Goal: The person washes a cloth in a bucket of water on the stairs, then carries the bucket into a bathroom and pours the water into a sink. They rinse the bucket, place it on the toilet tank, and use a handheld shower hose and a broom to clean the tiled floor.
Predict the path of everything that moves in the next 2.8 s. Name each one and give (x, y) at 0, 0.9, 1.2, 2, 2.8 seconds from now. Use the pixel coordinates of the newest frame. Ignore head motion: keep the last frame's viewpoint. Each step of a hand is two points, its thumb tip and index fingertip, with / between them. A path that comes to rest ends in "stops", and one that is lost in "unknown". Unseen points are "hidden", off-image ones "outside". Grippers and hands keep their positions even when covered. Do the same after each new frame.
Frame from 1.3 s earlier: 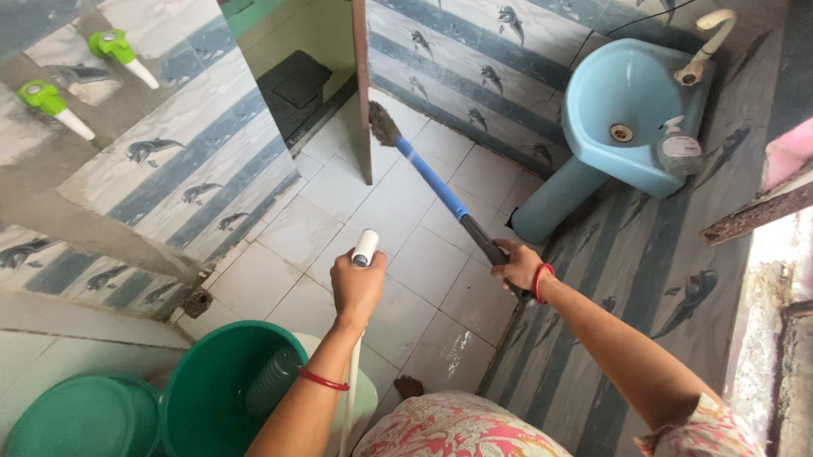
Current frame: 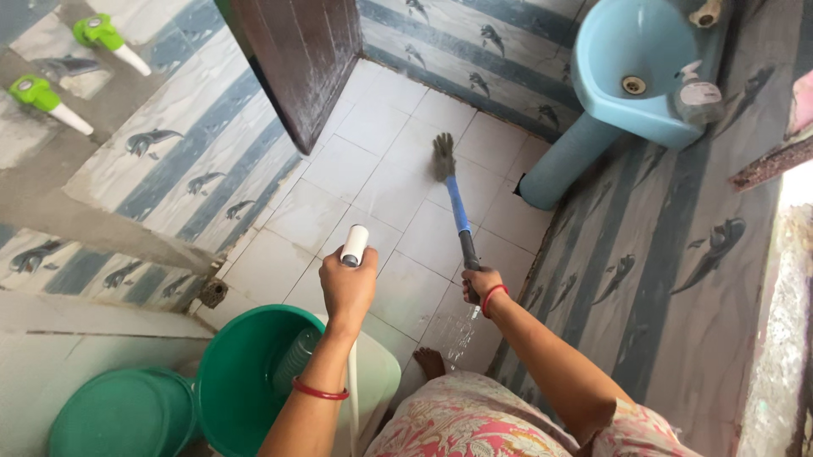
blue-handled broom: (457, 209) (443, 179) (422, 162) (404, 150) (379, 123)
white handheld shower sprayer with hose: (354, 248) (354, 233) (354, 225) (356, 223) (342, 225)
left hand: (369, 249)/(366, 268) (368, 232)/(365, 248) (367, 224)/(366, 239) (367, 220)/(366, 235) (352, 221)/(351, 237)
right hand: (463, 275)/(466, 276) (448, 247)/(452, 230) (473, 236)/(478, 219) (407, 214)/(412, 200) (405, 166)/(405, 158)

